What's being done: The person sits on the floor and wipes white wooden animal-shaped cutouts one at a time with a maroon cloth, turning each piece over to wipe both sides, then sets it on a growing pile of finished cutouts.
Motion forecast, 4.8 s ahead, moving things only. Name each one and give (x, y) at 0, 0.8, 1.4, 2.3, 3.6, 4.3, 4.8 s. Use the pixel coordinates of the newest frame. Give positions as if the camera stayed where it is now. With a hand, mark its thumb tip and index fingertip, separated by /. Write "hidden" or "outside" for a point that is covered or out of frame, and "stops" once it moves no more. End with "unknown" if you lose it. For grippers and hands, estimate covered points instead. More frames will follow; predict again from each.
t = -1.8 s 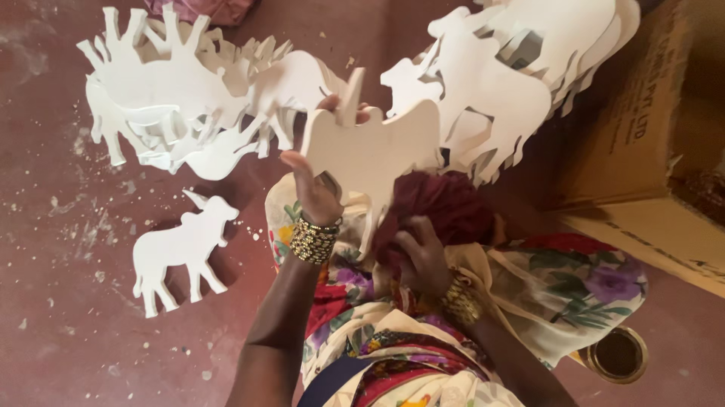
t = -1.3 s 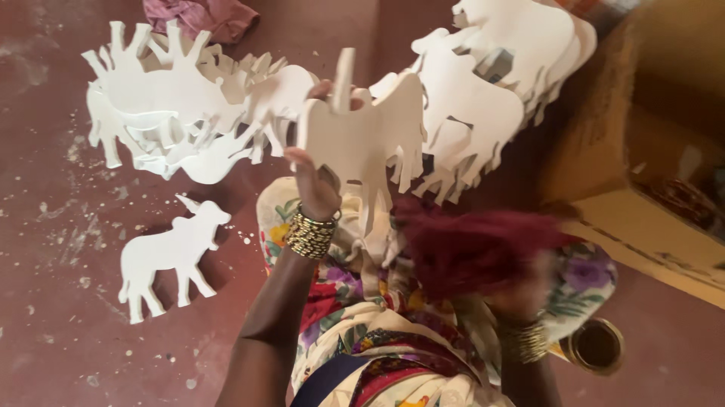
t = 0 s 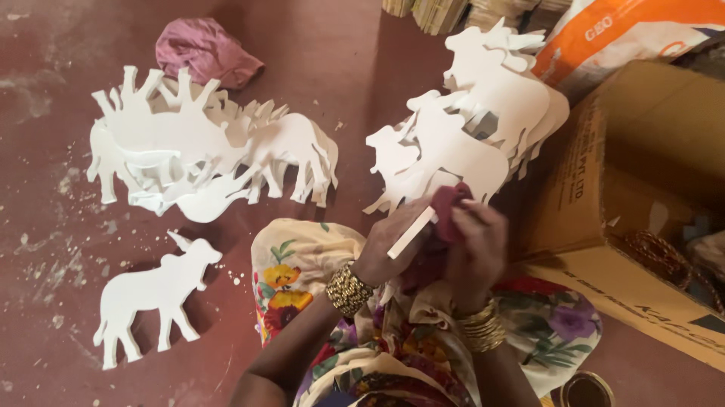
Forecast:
maroon cloth: (442, 226) (445, 215) (436, 268) (414, 274) (433, 217) (429, 202) (412, 241)
white wooden cow cutout: (415, 230) (387, 210) (386, 218) (376, 183) (407, 221) (398, 228) (364, 184)
left hand: (423, 232)/(433, 204) (364, 197)/(371, 161) (331, 187)/(365, 170) (354, 162)/(384, 169) (413, 217)/(418, 197) (409, 223)/(419, 226) (357, 184)/(376, 202)
right hand: (456, 220)/(455, 208) (421, 230)/(420, 228) (459, 240)/(467, 216) (426, 288)/(432, 266) (424, 213)/(442, 186) (421, 213)/(418, 191) (389, 276)/(382, 259)

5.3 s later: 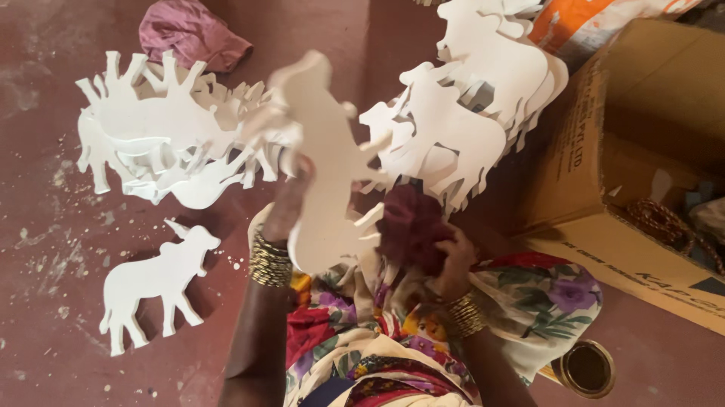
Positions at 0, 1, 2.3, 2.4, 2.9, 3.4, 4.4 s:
maroon cloth: (412, 228) (396, 251) stops
white wooden cow cutout: (324, 170) (407, 167) (504, 77) (507, 79) (509, 56) stops
white wooden cow cutout: (151, 119) (151, 119) (151, 119) (151, 119) (151, 119) (151, 119) (177, 118)
left hand: (304, 157)/(347, 174) (367, 117)/(403, 117) (488, 74)/(479, 63) (484, 81)/(478, 75) (339, 152)/(336, 149) (224, 167)/(237, 164) (213, 165)/(223, 162)
right hand: (416, 263)/(429, 243) (474, 200)/(473, 184) (491, 152)/(531, 139) (490, 157)/(523, 148) (434, 169)/(445, 148) (311, 167)/(309, 153) (239, 130)/(250, 128)

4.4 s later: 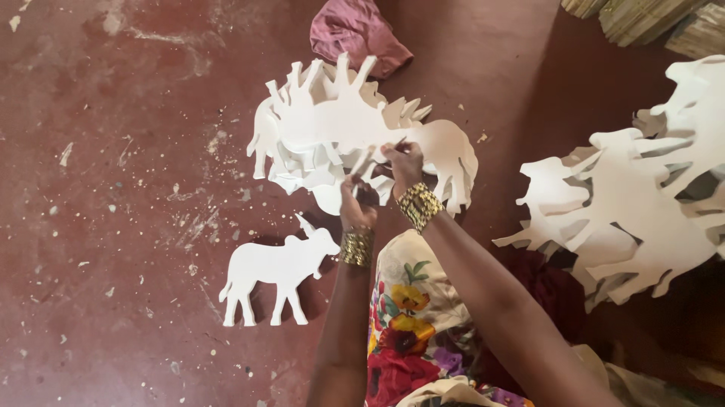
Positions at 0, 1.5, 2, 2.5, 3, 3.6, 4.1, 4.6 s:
maroon cloth: (542, 296) (527, 316) (647, 321) (590, 267) (544, 333) (560, 328) (584, 288) (560, 310)
white wooden cow cutout: (334, 121) (526, 197) (527, 246) (532, 316) (495, 247) (546, 287) (540, 271) (583, 351)
left hand: (345, 168)/(355, 168) (486, 176)/(482, 151) (430, 221)/(474, 192) (441, 283)/(496, 244) (366, 240)/(419, 193) (452, 248)/(509, 220) (494, 263)/(501, 273) (573, 379)/(572, 287)
right hand: (381, 142)/(390, 141) (510, 351)/(522, 307) outside (628, 242)/(639, 219) (516, 362)/(515, 344) (564, 328)/(577, 300) (584, 304)/(596, 297) (580, 325)/(586, 310)

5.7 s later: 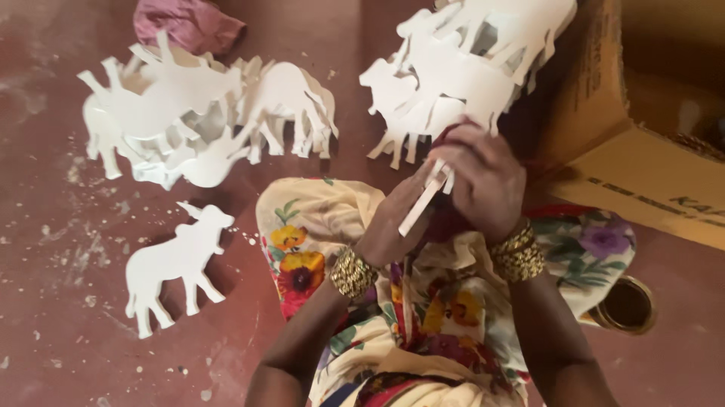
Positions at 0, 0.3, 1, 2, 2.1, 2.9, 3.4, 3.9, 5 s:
maroon cloth: (453, 175) (450, 169) (437, 198) (428, 210) (437, 207) (445, 199) (414, 182) (415, 190) (504, 171)
white wooden cow cutout: (428, 192) (406, 146) (362, 161) (382, 162) (383, 162) (391, 127) (384, 120) (375, 130) (363, 145)
left hand: (427, 209)/(436, 167) (404, 162)/(398, 131) (280, 152)/(314, 120) (377, 135)/(391, 143) (374, 142)/(403, 147) (388, 167)/(415, 167) (367, 165)/(402, 153) (352, 158)/(418, 159) (323, 152)/(396, 154)
right hand: (459, 154)/(441, 150) (463, 147)/(468, 133) (451, 142)/(449, 127) (422, 184)/(439, 176) (429, 184)/(444, 171) (422, 216)/(447, 187) (391, 201)/(399, 166) (429, 205)/(427, 181) (523, 165)/(523, 152)

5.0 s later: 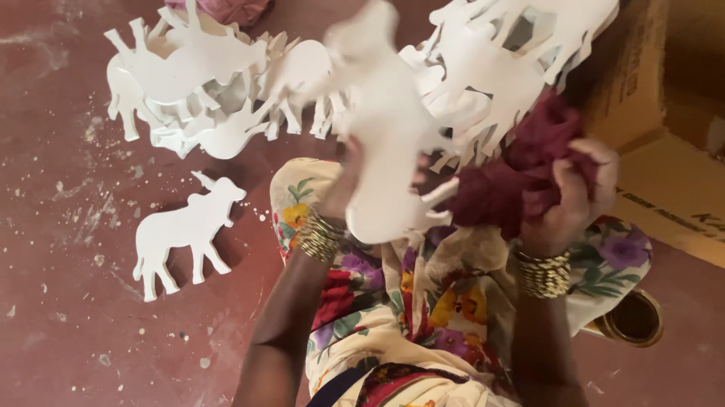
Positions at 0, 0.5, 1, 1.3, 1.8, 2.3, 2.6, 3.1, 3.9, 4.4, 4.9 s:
maroon cloth: (527, 170) (464, 147) (445, 164) (516, 187) (466, 180) (467, 194) (464, 203) (454, 205) (464, 205) (462, 196) (438, 194)
white wooden cow cutout: (385, 130) (414, 180) (410, 188) (375, 137) (435, 169) (444, 171) (448, 173) (443, 172) (446, 178) (451, 187) (470, 173)
left hand: (345, 133)/(417, 143) (426, 193)/(433, 173) (420, 181)/(430, 165) (374, 150)/(375, 134) (423, 192)/(439, 167) (421, 200)/(442, 165) (433, 201)/(447, 180) (430, 198)/(443, 180) (428, 203)/(450, 176) (435, 208)/(458, 182) (458, 212)/(462, 202)
right hand: (548, 165)/(549, 152) (453, 166)/(473, 137) (426, 185)/(422, 163) (575, 170)/(578, 150) (447, 182)/(465, 168) (456, 197)/(466, 174) (464, 188)/(472, 176) (469, 188)/(465, 176) (490, 174)/(485, 171) (502, 149)/(483, 146) (431, 191)/(441, 183)

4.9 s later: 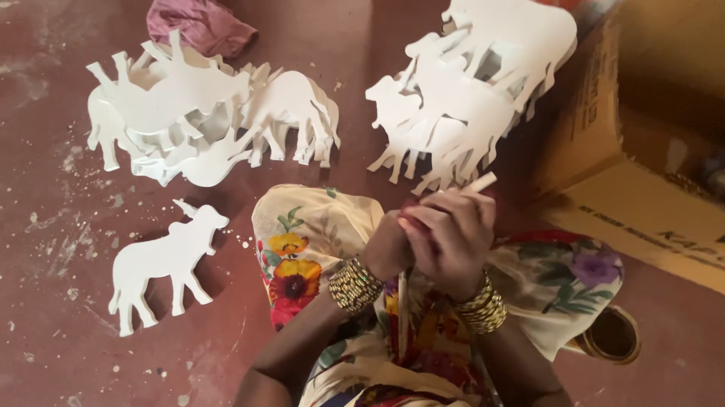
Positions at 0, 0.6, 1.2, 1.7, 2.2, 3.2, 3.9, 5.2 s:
maroon cloth: (419, 217) (393, 265) (405, 267) stops
white wooden cow cutout: (447, 198) (336, 163) (340, 172) (429, 111) (523, 19) (512, 23) stops
white wooden cow cutout: (170, 93) (170, 93) (170, 93) (170, 93) (170, 93) (170, 93) (170, 93) (202, 56)
left hand: (439, 235)/(442, 225) (342, 170)/(334, 142) (287, 137)/(277, 106) (326, 98)/(349, 66) (437, 75)/(432, 80) (455, 100)/(450, 91) (300, 161)/(301, 161) (309, 167)/(326, 153)
right hand: (409, 217)/(419, 210) (401, 247)/(400, 230) (418, 251)/(438, 223) (514, 153)/(523, 144) (539, 93)/(538, 88) (488, 114)/(534, 92) (375, 159)/(377, 143) (331, 62)/(332, 56)

